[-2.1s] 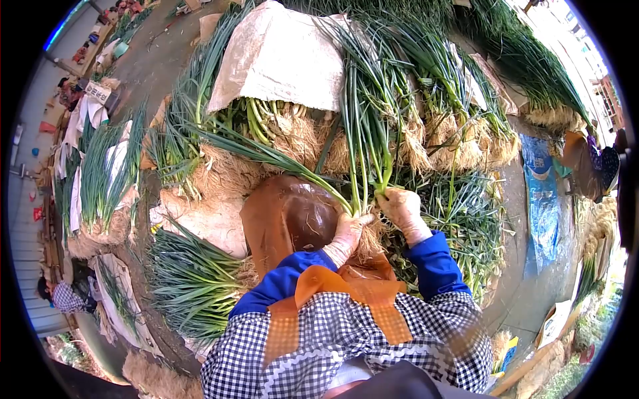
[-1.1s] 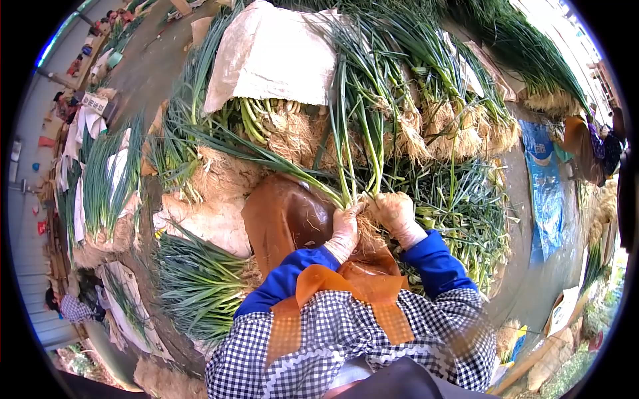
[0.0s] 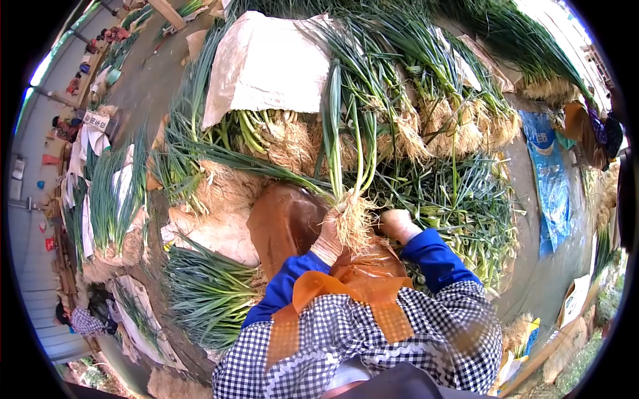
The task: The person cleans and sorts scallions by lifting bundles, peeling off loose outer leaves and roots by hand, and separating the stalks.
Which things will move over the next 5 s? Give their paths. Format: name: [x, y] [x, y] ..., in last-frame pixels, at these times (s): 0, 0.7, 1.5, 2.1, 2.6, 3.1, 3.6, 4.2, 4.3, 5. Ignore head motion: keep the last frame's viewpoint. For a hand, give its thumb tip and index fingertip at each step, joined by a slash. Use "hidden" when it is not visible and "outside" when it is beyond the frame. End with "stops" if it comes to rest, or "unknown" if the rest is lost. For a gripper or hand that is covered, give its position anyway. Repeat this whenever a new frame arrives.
bunch of scallions: [344, 162] [342, 165] [326, 163] [340, 166] [340, 168] [334, 166] [334, 166] [324, 166] [325, 166] [159, 45]
left hand: [348, 202]/[355, 192] [354, 208]/[353, 196] [332, 206]/[340, 193] [353, 212]/[356, 207] [355, 214]/[353, 204] [346, 210]/[347, 200] [338, 211]/[342, 199] [327, 213]/[338, 201] [329, 213]/[341, 200] [135, 159]/[138, 116]
right hand: [379, 220]/[380, 217] [360, 196]/[366, 202] [362, 160]/[358, 168] [347, 149]/[350, 155] [381, 151]/[368, 158] [408, 229]/[417, 231] [363, 241]/[370, 241] [368, 237]/[368, 243] [390, 231]/[393, 224] [385, 145]/[397, 145]

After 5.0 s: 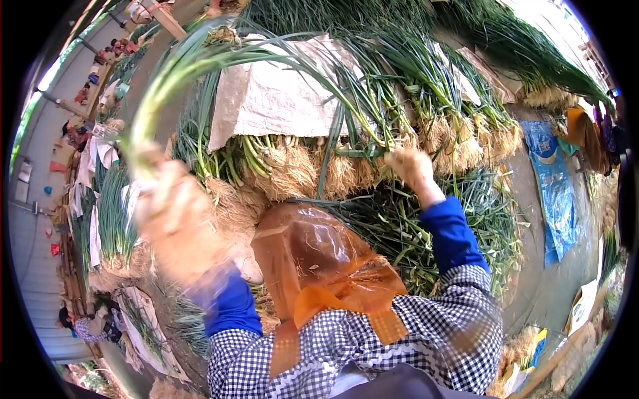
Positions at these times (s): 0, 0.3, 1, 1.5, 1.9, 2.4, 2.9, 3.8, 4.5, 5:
bunch of scallions: [165, 88] [276, 167] [302, 186] [303, 188] [302, 188] [312, 193] [304, 187] [320, 188] [317, 190] [317, 195]
left hand: [149, 189]/[150, 151] [316, 205]/[318, 195] [349, 222]/[344, 218] [346, 224]/[348, 218] [344, 224]/[343, 215] [354, 228]/[354, 225] [334, 224]/[339, 220] [363, 227]/[358, 221] [345, 227]/[348, 221] [353, 233]/[352, 229]
right hand: [383, 167]/[396, 166] [366, 156]/[373, 158] [369, 206]/[368, 213] [345, 200]/[344, 186] [402, 210]/[401, 217] [356, 233]/[358, 242] [406, 189]/[416, 191] [358, 196]/[355, 200] [413, 221]/[426, 222] [343, 180]/[344, 187]

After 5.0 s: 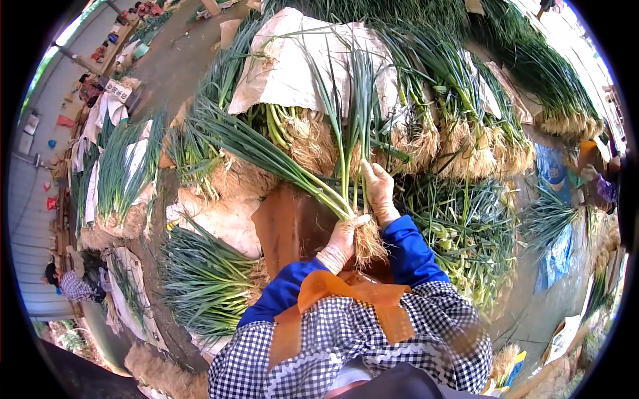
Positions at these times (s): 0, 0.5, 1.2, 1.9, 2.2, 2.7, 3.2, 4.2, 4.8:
bunch of scallions: [334, 175] [333, 172] [343, 164] [352, 175] [348, 171] [345, 171] [344, 166] [348, 170] [341, 167]
single scallion: hidden [413, 112] [413, 112] [405, 148] [403, 146] [399, 149] [389, 152] [388, 150] [384, 152]
left hand: [365, 218]/[365, 214] [353, 210]/[358, 205] [353, 209]/[372, 196] [382, 224]/[387, 218] [375, 215]/[378, 208] [368, 211]/[370, 199] [353, 207]/[361, 202] [364, 210]/[362, 200] [354, 203]/[356, 197]
right hand: [364, 163]/[362, 171] [421, 233]/[425, 225] [407, 232]/[414, 228] [391, 199]/[388, 197] [394, 174]/[403, 187] [411, 176]/[415, 169] [376, 249]/[379, 245] [381, 181]/[385, 176] [393, 243]/[404, 242]

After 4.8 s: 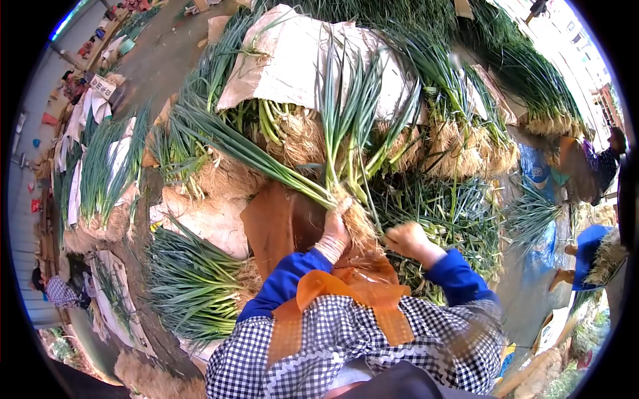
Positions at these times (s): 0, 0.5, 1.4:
bunch of scallions: [334, 165] [345, 159] [272, 116]
single scallion: [384, 150] [394, 133] hidden
left hand: [348, 201]/[349, 195] [351, 210]/[354, 203] [245, 178]/[217, 156]
right hand: [386, 241]/[396, 239] [373, 157]/[372, 161] [392, 204]/[391, 198]

